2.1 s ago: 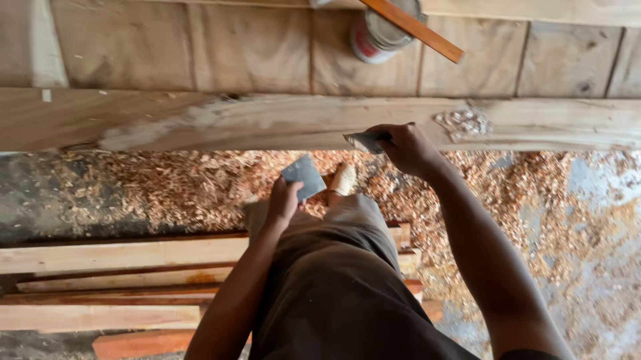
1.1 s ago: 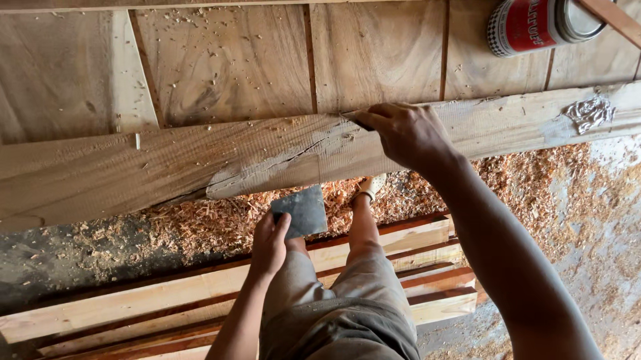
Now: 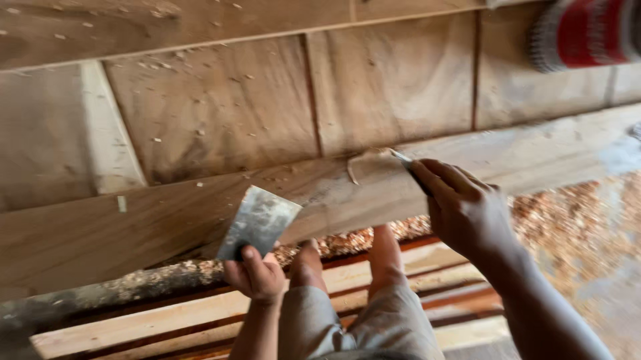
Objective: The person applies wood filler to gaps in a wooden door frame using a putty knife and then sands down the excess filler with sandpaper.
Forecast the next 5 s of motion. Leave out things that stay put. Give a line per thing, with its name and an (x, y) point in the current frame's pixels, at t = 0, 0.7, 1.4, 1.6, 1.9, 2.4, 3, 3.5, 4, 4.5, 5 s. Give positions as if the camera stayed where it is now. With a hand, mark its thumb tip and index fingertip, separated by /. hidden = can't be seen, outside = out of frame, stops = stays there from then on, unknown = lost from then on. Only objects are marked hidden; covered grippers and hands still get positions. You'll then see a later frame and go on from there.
flat metal scraper blade: (257, 225) (255, 231) (254, 240) (252, 239) (252, 246) (261, 240) (348, 207) (271, 187) (280, 179) (288, 180) (321, 180)
flat metal scraper blade: (411, 170) (399, 165) (390, 200) (405, 182) (397, 181) (411, 210) (400, 222) (376, 145) (390, 143) (423, 163) (383, 211)
left hand: (248, 248)/(247, 236) (245, 253)/(239, 234) (240, 260)/(239, 242) (242, 260)/(240, 242) (244, 267)/(234, 245) (252, 261)/(245, 244) (331, 214)/(338, 201) (260, 208)/(263, 196) (270, 195)/(270, 188) (280, 194)/(281, 188) (307, 189)/(315, 182)
right hand: (434, 185)/(414, 162) (405, 173)/(401, 160) (398, 211)/(381, 198) (413, 190)/(401, 172) (406, 196)/(394, 175) (426, 216)/(406, 204) (414, 240)/(405, 216) (401, 136)/(378, 134) (410, 146)/(384, 141) (454, 177)/(418, 156) (401, 214)/(373, 203)

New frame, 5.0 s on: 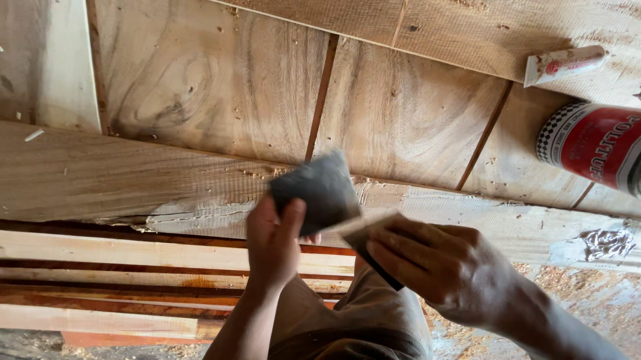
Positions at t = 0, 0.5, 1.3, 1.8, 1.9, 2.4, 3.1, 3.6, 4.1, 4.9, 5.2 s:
flat metal scraper blade: (316, 193) (227, 162) (244, 185) (242, 181) (244, 184) (303, 249) (217, 159) (218, 157) (218, 156) (220, 159) (177, 220)
flat metal scraper blade: (377, 247) (369, 224) (369, 232) (362, 247) (363, 254) (363, 279) (354, 184) (356, 189) (373, 193) (422, 204) (308, 244)
left hand: (298, 201)/(308, 193) (218, 182)/(219, 175) (236, 206)/(232, 196) (231, 199)/(229, 190) (227, 202)/(228, 190) (279, 257)/(293, 243) (205, 176)/(208, 168) (204, 173)/(210, 165) (206, 172)/(209, 165) (205, 175)/(208, 166) (161, 243)/(164, 226)
right hand: (394, 253)/(368, 237) (383, 239)/(369, 215) (359, 253)/(356, 224) (365, 272)/(348, 241) (370, 280)/(351, 249) (368, 290)/(366, 264) (370, 190)/(346, 177) (381, 196)/(354, 182) (399, 201)/(370, 184) (447, 216)/(417, 196) (334, 252)/(297, 234)

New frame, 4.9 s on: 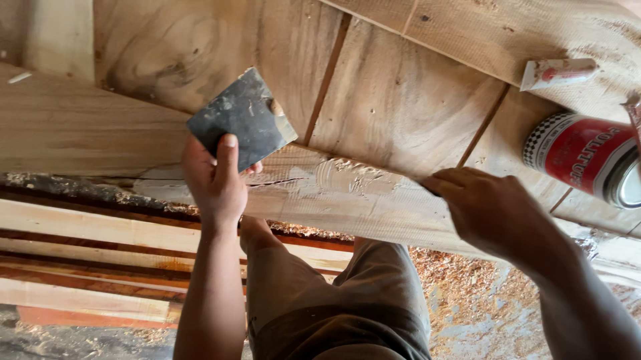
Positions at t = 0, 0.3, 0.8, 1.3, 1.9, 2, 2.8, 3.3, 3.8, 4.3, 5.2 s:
flat metal scraper blade: (243, 121) (194, 177) (187, 232) (307, 245) (360, 250) (357, 248) (241, 259) (210, 243) (206, 229) stops
flat metal scraper blade: (429, 187) (323, 213) (306, 234) (510, 255) (537, 215) (528, 224) (266, 211) (273, 209) (304, 218) (249, 218) (261, 190)
left hand: (227, 135)/(230, 127) (176, 199)/(179, 181) (172, 243)/(175, 229) (293, 248)/(297, 240) (351, 253)/(357, 244) (345, 252)/(352, 242) (229, 259)/(246, 251) (187, 246)/(206, 217) (185, 233)/(199, 217) stops
right hand: (451, 199)/(425, 180) (348, 223)/(316, 202) (312, 249)/(301, 231) (514, 258)/(505, 239) (545, 224)/(537, 217) (539, 227)/(531, 219) (284, 230)/(255, 216) (292, 213)/(268, 206) (318, 220)/(299, 208) (265, 214)/(247, 202) (269, 200)/(270, 187)

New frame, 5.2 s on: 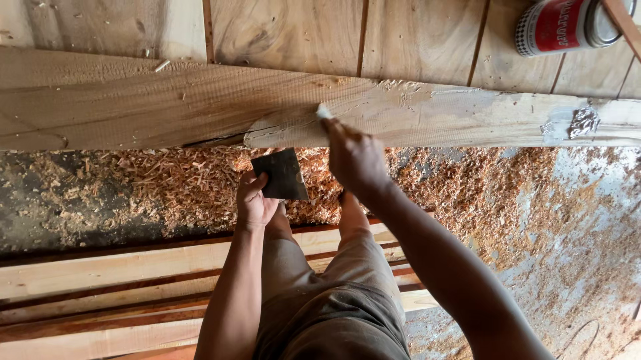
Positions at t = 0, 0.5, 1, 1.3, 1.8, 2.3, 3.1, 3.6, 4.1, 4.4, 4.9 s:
flat metal scraper blade: (279, 175) (275, 172) (245, 175) (191, 169) (187, 168) (194, 173) (192, 173) (188, 172) (188, 176) (189, 170) (187, 171)
flat metal scraper blade: (327, 119) (341, 125) (363, 112) (276, 137) (326, 154) (260, 140) (270, 135) (286, 153) (256, 141) (317, 134) (372, 135)
left hand: (263, 177)/(273, 163) (259, 173)/(267, 162) (231, 181)/(238, 164) (174, 180)/(181, 148) (168, 179)/(175, 150) (176, 182)/(176, 161) (175, 180)/(177, 162) (171, 178)/(178, 150) (172, 181)/(181, 152) (171, 177)/(180, 149) (170, 176)/(178, 150)
right hand: (335, 124)/(333, 117) (350, 132)/(333, 129) (366, 122)/(366, 116) (305, 140)/(300, 132) (335, 157)/(319, 147) (274, 148)/(265, 140) (285, 146)/(277, 136) (297, 161)/(278, 156) (274, 160)/(262, 133) (320, 139)/(306, 129) (372, 137)/(364, 130)

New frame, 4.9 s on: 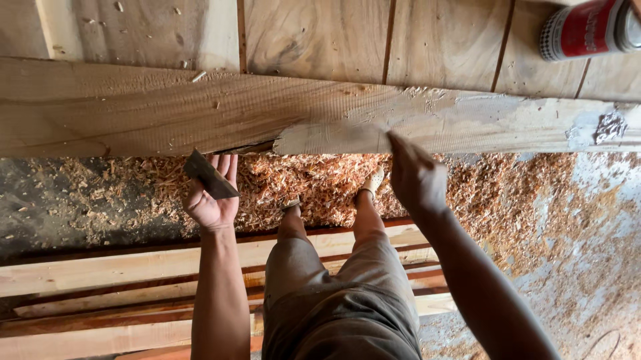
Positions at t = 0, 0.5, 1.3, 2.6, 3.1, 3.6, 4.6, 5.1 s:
flat metal scraper blade: (211, 175) (212, 171) (212, 172) (389, 187) (491, 181) (482, 150) (579, 161) (607, 155)
flat metal scraper blade: (395, 141) (333, 143) (391, 133) (448, 205) (555, 211) (586, 165) (623, 192) outside
left hand: (196, 180)/(203, 154) (196, 177)/(206, 153) (197, 176)/(204, 151) (375, 189)/(379, 184) (483, 181)/(483, 177) (479, 151)/(474, 143) (575, 153)/(579, 150) (608, 149)/(608, 149)
right hand: (395, 144)/(387, 136) (344, 146)/(326, 133) (395, 140)/(384, 128) (453, 230)/(462, 210) (560, 215)/(553, 202) (594, 173)/(583, 165) (618, 210)/(630, 196) outside

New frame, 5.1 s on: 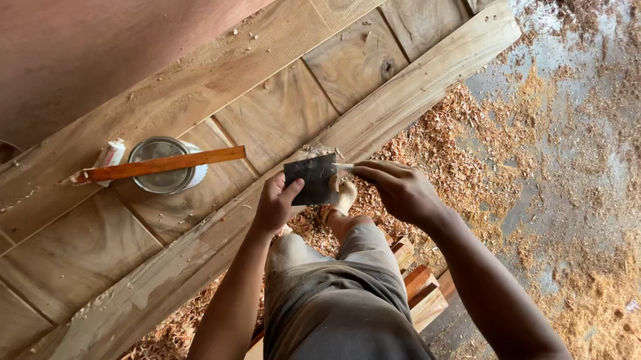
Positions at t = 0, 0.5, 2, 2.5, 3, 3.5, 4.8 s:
flat metal scraper blade: (311, 180) (337, 115) (471, 81) (426, 61) (402, 95) (348, 141) (351, 167)
flat metal scraper blade: (346, 167) (402, 131) (493, 54) (455, 33) (416, 49) (382, 88) (371, 108)
left hand: (300, 179)/(309, 172) (334, 123)/(335, 120) (463, 91)/(458, 84) (425, 74)/(419, 66) (398, 106)/(393, 99) (352, 146)/(350, 142) (357, 176)/(359, 174)
right hand: (372, 175)/(353, 167) (415, 131)/(400, 127) (503, 39)/(488, 43) (470, 30)/(457, 32) (431, 32)/(419, 45) (387, 69)/(385, 90) (377, 97)/(371, 114)

